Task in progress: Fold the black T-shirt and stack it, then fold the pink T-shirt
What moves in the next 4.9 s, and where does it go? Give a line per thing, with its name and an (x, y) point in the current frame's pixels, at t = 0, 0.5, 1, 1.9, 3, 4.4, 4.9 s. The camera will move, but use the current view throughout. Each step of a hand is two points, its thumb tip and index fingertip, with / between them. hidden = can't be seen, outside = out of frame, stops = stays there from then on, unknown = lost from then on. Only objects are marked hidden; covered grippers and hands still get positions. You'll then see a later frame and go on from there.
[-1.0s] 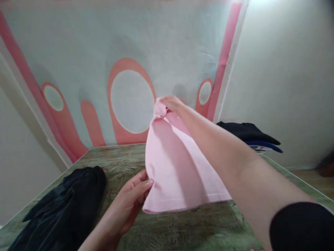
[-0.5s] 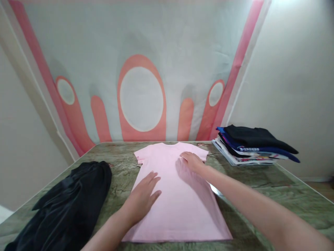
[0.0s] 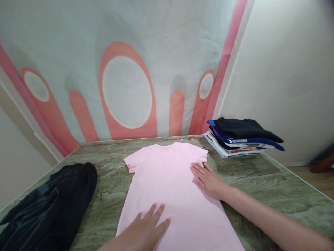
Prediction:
pink T-shirt: (170, 188) (170, 178) (170, 169) (177, 160) stops
left hand: (165, 250)/(171, 220) (160, 151)/(163, 151) (165, 152)/(167, 151) (172, 156)/(172, 149) (164, 151)/(159, 145) (170, 166)/(172, 157) (170, 165)/(172, 156)
right hand: (196, 180)/(191, 168) (183, 140)/(180, 141) (180, 141)/(179, 142) (181, 152)/(179, 147) (180, 151)/(179, 145) (185, 142)/(183, 139) (186, 171)/(183, 159)

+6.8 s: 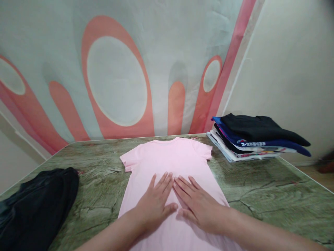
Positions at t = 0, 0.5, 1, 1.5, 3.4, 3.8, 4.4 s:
left hand: (176, 206)/(176, 180) (157, 243)/(178, 215) (161, 187)/(163, 170) (154, 183)/(155, 167) outside/(159, 220) unknown
right hand: (181, 212)/(174, 186) (200, 237)/(182, 221) (187, 189)/(180, 173) (189, 185)/(182, 172) (207, 249)/(193, 214) (221, 242)/(204, 211) unknown

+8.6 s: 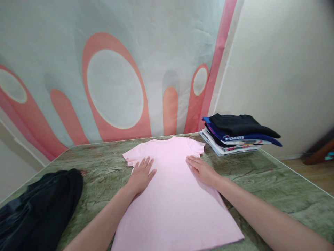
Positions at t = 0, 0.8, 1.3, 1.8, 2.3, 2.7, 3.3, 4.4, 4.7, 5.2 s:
right hand: (192, 167)/(186, 161) (193, 167)/(186, 160) (184, 180)/(178, 166) (182, 183)/(175, 171) (184, 179)/(177, 170) (187, 175)/(180, 167) (190, 170)/(184, 164) (188, 172)/(181, 168) stops

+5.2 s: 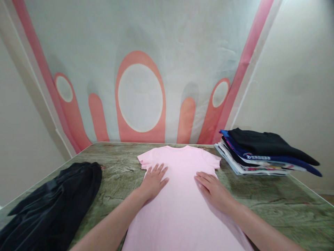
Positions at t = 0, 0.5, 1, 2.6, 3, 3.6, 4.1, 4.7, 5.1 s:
pink T-shirt: (180, 188) (180, 188) (180, 188) (180, 188) (180, 188) (180, 188) (180, 188) (179, 181) (180, 182)
right hand: (202, 186)/(194, 178) (202, 185)/(194, 177) (204, 182)/(196, 175) (206, 228)/(198, 202) unknown

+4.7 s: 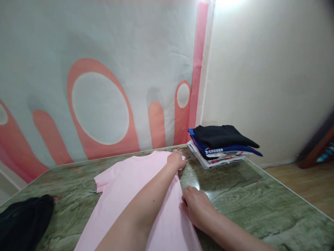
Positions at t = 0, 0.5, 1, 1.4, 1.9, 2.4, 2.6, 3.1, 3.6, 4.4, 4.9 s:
pink T-shirt: (143, 197) (146, 197) (145, 202) (138, 204) (136, 205) (138, 207) (136, 207) (134, 210) (134, 210) (134, 199) (135, 198)
left hand: (186, 159)/(180, 156) (180, 156)/(178, 151) (160, 152)/(162, 149) (147, 163)/(148, 158) (143, 162)/(145, 157) (141, 162)/(144, 157) (138, 162)/(142, 157) (141, 179)/(145, 176) (148, 191)/(147, 179) (143, 163)/(141, 164) (140, 161)/(142, 157)
right hand: (185, 204)/(185, 201) (184, 210)/(178, 199) (181, 233)/(172, 225) (168, 250)/(160, 241) (161, 245)/(154, 243) outside/(140, 246) (158, 228)/(150, 227) (162, 229)/(155, 233) (163, 218)/(154, 217) outside outside

